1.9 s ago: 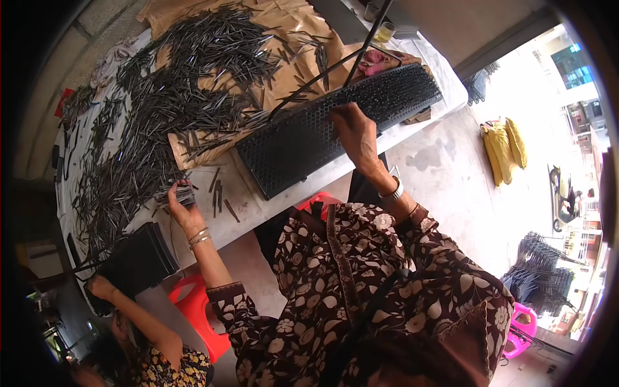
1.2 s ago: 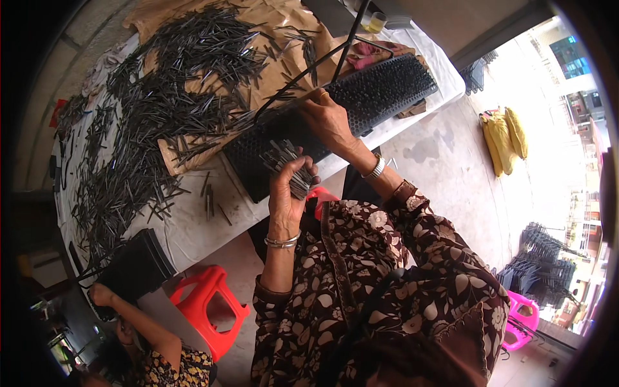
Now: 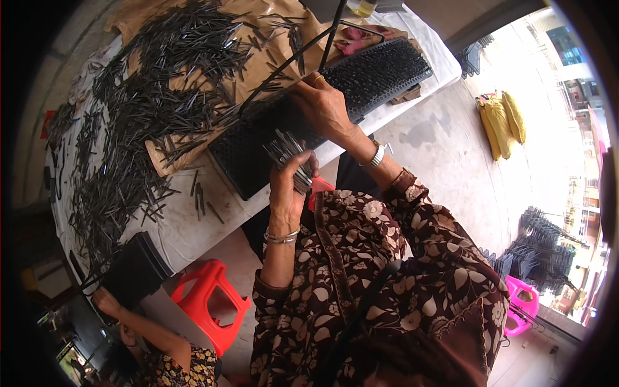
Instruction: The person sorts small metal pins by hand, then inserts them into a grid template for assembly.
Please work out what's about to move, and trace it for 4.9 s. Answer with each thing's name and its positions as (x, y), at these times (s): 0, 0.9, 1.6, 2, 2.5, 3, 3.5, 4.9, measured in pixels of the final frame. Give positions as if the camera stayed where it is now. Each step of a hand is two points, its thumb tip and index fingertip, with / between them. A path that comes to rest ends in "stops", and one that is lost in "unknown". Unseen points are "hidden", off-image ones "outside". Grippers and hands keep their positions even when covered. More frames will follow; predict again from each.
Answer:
bundle of metal pins: (292, 160) (292, 160) (295, 154) (296, 153) (299, 155) (301, 153) (303, 154) (306, 157)
left hand: (304, 152)/(303, 145) (300, 148)/(302, 146) (308, 145)/(307, 143) (307, 146)/(306, 144) (311, 148)/(311, 151) (312, 147)/(310, 147) (313, 144)/(314, 144) (318, 145)/(318, 146)
right hand: (297, 96)/(294, 88) (312, 109)/(314, 108) (302, 102)/(301, 94) (310, 126)/(306, 127) (314, 83)/(318, 78) (309, 108)/(314, 103) (321, 83)/(327, 80) (325, 78)/(331, 73)

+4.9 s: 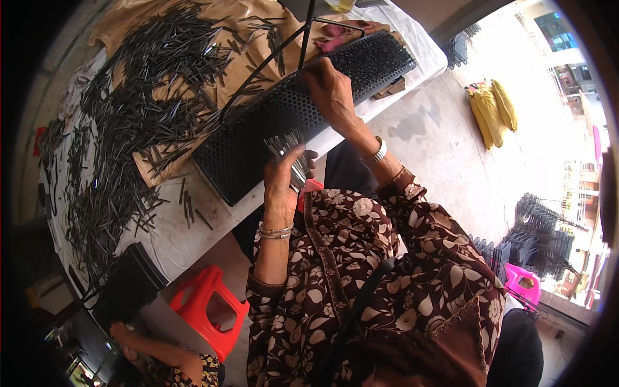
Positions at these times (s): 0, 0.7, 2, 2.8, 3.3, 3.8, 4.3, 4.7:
right hand: (306, 76)/(312, 71) (296, 91)/(300, 82) (317, 81)/(316, 81) (300, 96)/(301, 84) (302, 130)/(298, 130) (305, 133)/(303, 135) (317, 77)/(318, 76) (314, 84)/(315, 79)

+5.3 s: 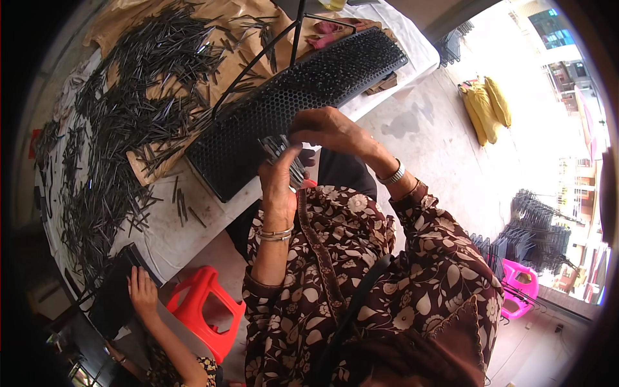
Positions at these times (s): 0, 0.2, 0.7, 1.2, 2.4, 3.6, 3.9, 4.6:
bundle of metal pins: (283, 157) (285, 157) (286, 159) (293, 163) (294, 159) (295, 157) stops
left hand: (296, 145)/(296, 142) (300, 145)/(300, 142) (291, 143)/(291, 141) (303, 146)/(306, 147) (307, 145)/(308, 144) (308, 143)/(308, 143) (305, 142)/(307, 141) (311, 139)/(311, 141)
right hand: (296, 137)/(293, 132) (301, 135)/(299, 134) (318, 96)/(317, 97) (320, 80)/(321, 77) (312, 93)/(310, 82) (311, 85)/(313, 78) (311, 136)/(310, 132) (317, 87)/(319, 81)

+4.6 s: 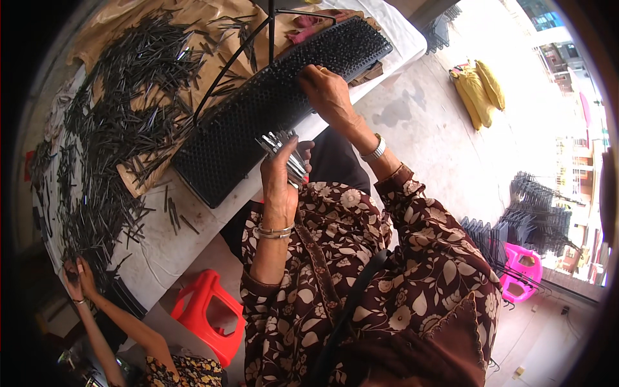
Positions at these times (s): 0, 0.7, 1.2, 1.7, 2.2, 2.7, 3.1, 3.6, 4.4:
bundle of metal pins: (284, 154) (280, 158) (281, 156) (275, 156) (270, 156) (270, 157) (271, 160) stops
left hand: (296, 136)/(297, 138) (288, 143)/(288, 138) (284, 138)/(290, 133) (280, 140)/(283, 137) (276, 141)/(281, 137) (281, 140)/(282, 135) (282, 142)/(283, 138) (282, 146)/(284, 141) (284, 152)/(285, 145)
right hand: (300, 82)/(302, 75) (293, 135)/(293, 133) (287, 77)/(290, 74) (272, 82)/(272, 73) (276, 90)/(281, 79) (283, 131)/(283, 131) (283, 135)/(283, 134) (284, 130)/(282, 128) (286, 134)/(288, 131)

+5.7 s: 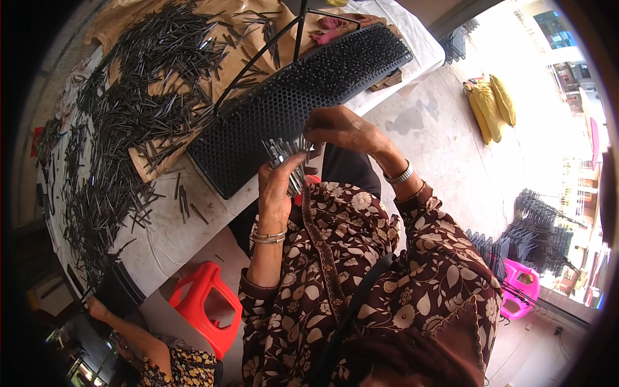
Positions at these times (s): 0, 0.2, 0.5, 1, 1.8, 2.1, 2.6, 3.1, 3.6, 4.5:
left hand: (301, 153)/(304, 149) (302, 153)/(304, 150) (295, 142)/(296, 140) (307, 147)/(308, 147) (307, 146)/(307, 145) (306, 144)/(307, 143) (305, 141)/(311, 143) (306, 141)/(306, 139) (315, 147)/(314, 141) (310, 144)/(314, 142)
right hand: (311, 136)/(309, 136) (312, 136)/(312, 137) (320, 114)/(318, 113) (314, 78)/(324, 74) (310, 76)/(320, 71) (305, 77)/(314, 71) (303, 82)/(307, 76) (309, 97)/(309, 88) (317, 134)/(314, 131) (318, 132)/(314, 132)

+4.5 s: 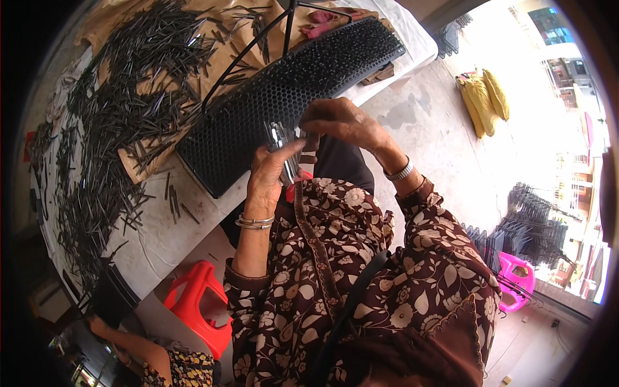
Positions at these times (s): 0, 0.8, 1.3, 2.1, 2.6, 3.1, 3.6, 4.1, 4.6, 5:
bundle of metal pins: (284, 148) (291, 155) (293, 156) (289, 153) (291, 154) (300, 153) stops
left hand: (301, 140)/(305, 138) (300, 139)/(302, 137) (301, 140)/(306, 135) (301, 139)/(303, 139) (308, 140)/(309, 140) (316, 143)/(315, 141) (314, 142)/(315, 140) stops
right hand: (308, 128)/(304, 127) (320, 74)/(320, 69) (316, 76)/(316, 70) (312, 88)/(312, 81) (308, 122)/(306, 112) (329, 84)/(333, 79) (320, 133)/(321, 133) (337, 82)/(343, 81) (330, 90)/(333, 82) (320, 130)/(320, 134)

